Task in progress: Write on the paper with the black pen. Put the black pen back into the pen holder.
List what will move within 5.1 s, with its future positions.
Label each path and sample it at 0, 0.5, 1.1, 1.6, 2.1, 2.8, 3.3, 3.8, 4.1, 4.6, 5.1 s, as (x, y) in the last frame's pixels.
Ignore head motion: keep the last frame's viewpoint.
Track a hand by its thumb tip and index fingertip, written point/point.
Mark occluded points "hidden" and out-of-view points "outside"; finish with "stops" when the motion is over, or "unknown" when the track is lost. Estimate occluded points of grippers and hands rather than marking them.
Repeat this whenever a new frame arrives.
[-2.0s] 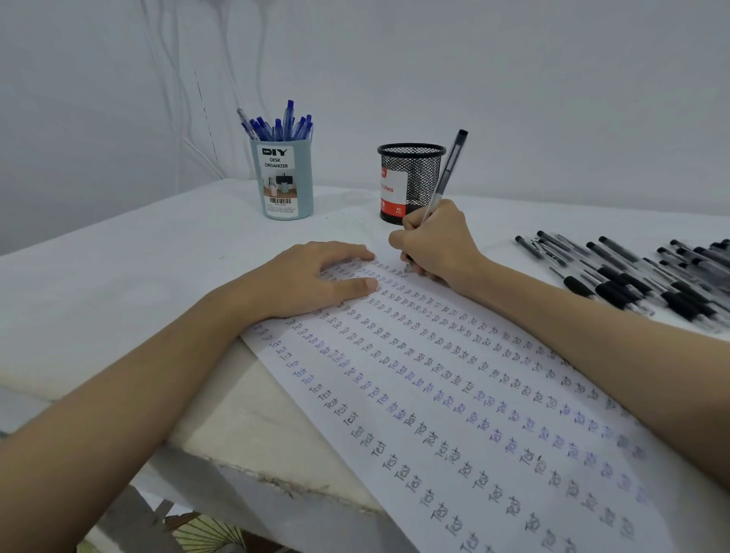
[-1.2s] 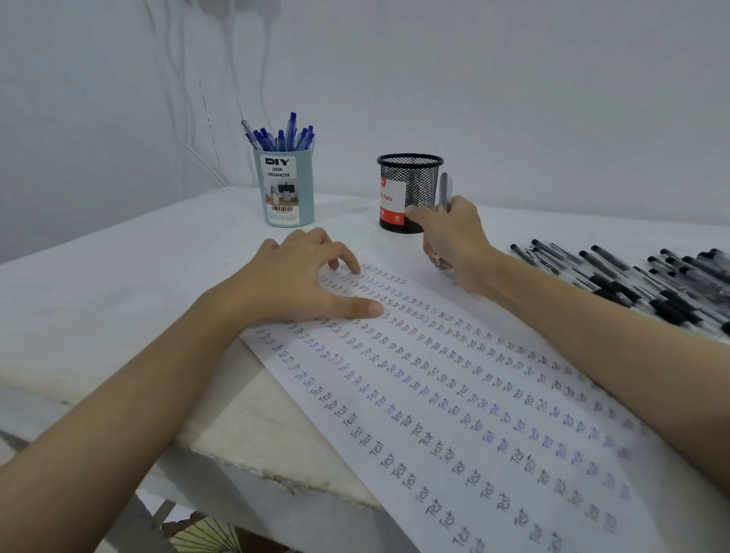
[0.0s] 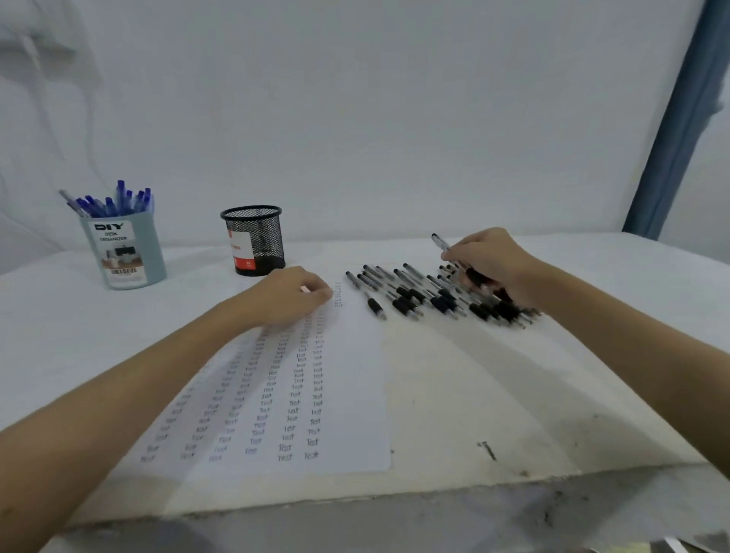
bunch of black pens: hidden hidden (405, 289) (414, 285) (417, 275) (244, 164) (223, 158) (243, 220) (246, 226) stops
bunch of black pens: hidden hidden (511, 287) (503, 263) (519, 249) (352, 169) (276, 168) (269, 218) stops
left hand: (333, 287)/(332, 293) (413, 273)/(372, 295) (431, 281)/(405, 274) (436, 281)/(414, 271) (422, 275)/(420, 271) (258, 159)/(258, 162) (238, 151)/(241, 160) (249, 180)/(246, 172) (241, 157)/(229, 153) (363, 181)/(369, 180) (463, 273)/(440, 271)
right hand: (446, 258)/(452, 267) (498, 268)/(525, 279) (476, 281)/(504, 269) (486, 258)/(502, 260) (495, 241)/(500, 244) (332, 139)/(331, 167) (260, 139)/(261, 161) (249, 169)/(258, 173) (264, 148)/(272, 172) (411, 181)/(407, 188) (527, 258)/(564, 273)

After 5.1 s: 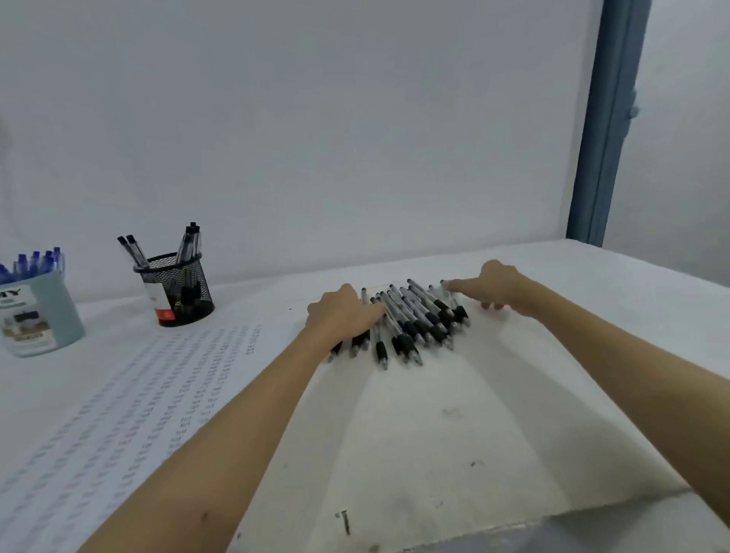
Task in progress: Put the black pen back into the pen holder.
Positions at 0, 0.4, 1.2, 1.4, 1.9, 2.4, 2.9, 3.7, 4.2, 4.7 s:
bunch of black pens: hidden (354, 329) (349, 320) (350, 314) (310, 285) (222, 280) (96, 202) (153, 263) (147, 263) (155, 265)
bunch of black pens: hidden (448, 306) (454, 300) (453, 296) (469, 276) (350, 231) (185, 190) (176, 247) (172, 259) (175, 263)
left hand: (379, 305)/(361, 304) (395, 313)/(360, 293) (362, 316)/(355, 311) (364, 306)/(355, 314) (344, 241)/(329, 263) (233, 234)/(233, 251) (102, 160)/(111, 180) (114, 196)/(135, 209) (134, 199)/(134, 201) (121, 192)/(159, 211)
right hand: (444, 283)/(479, 295) (427, 301)/(444, 290) (445, 305)/(449, 294) (436, 288)/(445, 290) (449, 274)/(459, 270) (322, 216)/(329, 228) (178, 177)/(180, 180) (173, 184)/(186, 200) (178, 198)/(177, 194) (159, 185)/(145, 209)

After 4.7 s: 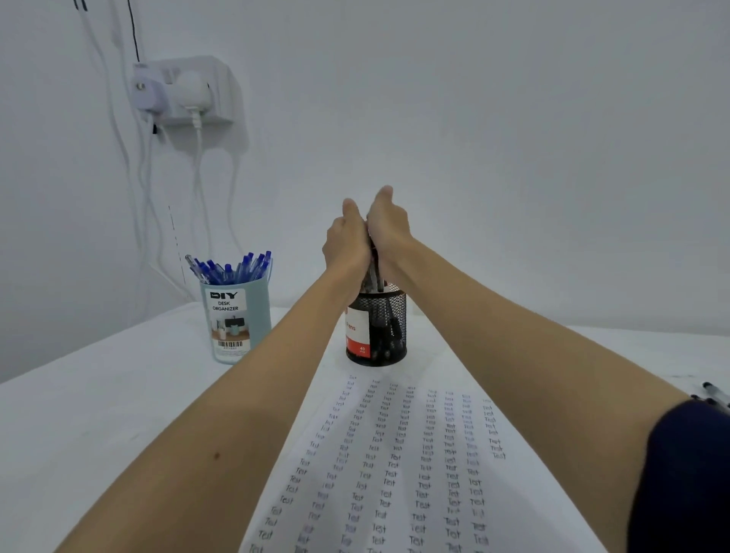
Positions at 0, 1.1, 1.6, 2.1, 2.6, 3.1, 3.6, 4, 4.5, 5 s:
black pen: hidden outside (652, 506) hidden hidden hidden hidden hidden hidden hidden
bunch of black pens: hidden hidden hidden outside (716, 478) (715, 481) (710, 443) outside (654, 369) (678, 396)
left hand: (346, 200)/(370, 225) outside outside outside/(705, 390) outside/(674, 394) outside outside outside (693, 331)/(655, 311) (712, 358)/(693, 338)
right hand: (383, 196)/(357, 221) outside outside outside outside outside outside outside (722, 400)/outside outside

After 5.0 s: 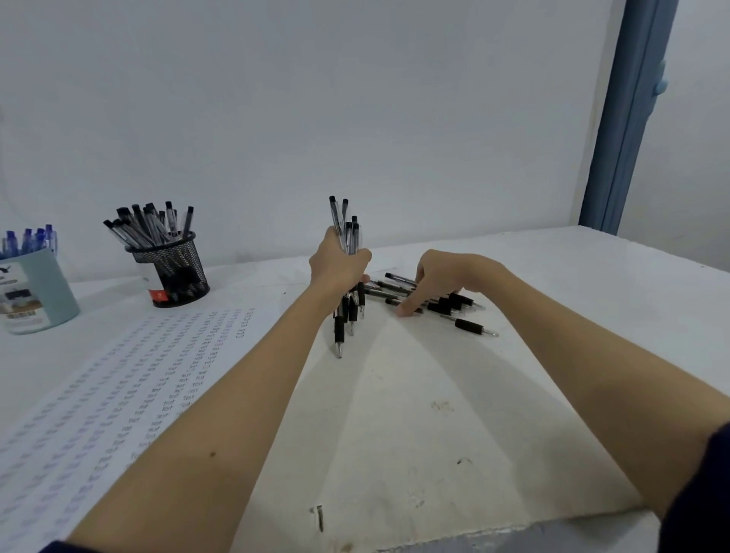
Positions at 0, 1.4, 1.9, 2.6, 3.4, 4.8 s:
bunch of black pens: (347, 277) (339, 267) (344, 270) (355, 274) (308, 237) (141, 207)
bunch of black pens: (428, 299) (431, 252) (425, 259) (420, 267) (380, 232) (185, 194)
left hand: (359, 250)/(352, 241) (358, 242)/(347, 243) (361, 237)/(354, 233) (377, 240)/(369, 241) (319, 208)/(312, 221) (133, 187)/(135, 204)
right hand: (399, 314)/(431, 285) (403, 242)/(417, 239) (401, 251)/(414, 249) (394, 248)/(408, 240) (356, 211)/(366, 215) (162, 184)/(171, 184)

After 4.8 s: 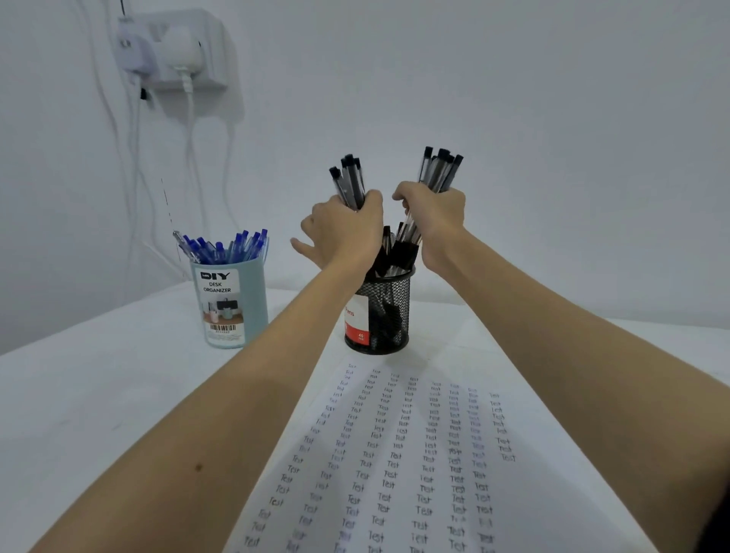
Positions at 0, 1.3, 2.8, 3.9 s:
bunch of black pens: (363, 222) (368, 249) (377, 264) (379, 273)
bunch of black pens: (422, 214) (395, 246) (393, 262) (395, 271)
left hand: (365, 198)/(364, 219) (373, 180)/(366, 180) (368, 187)/(387, 187) (371, 189)/(378, 184)
right hand: (397, 197)/(406, 199) (395, 190)/(385, 205) (406, 188)/(380, 213) (416, 206)/(398, 240)

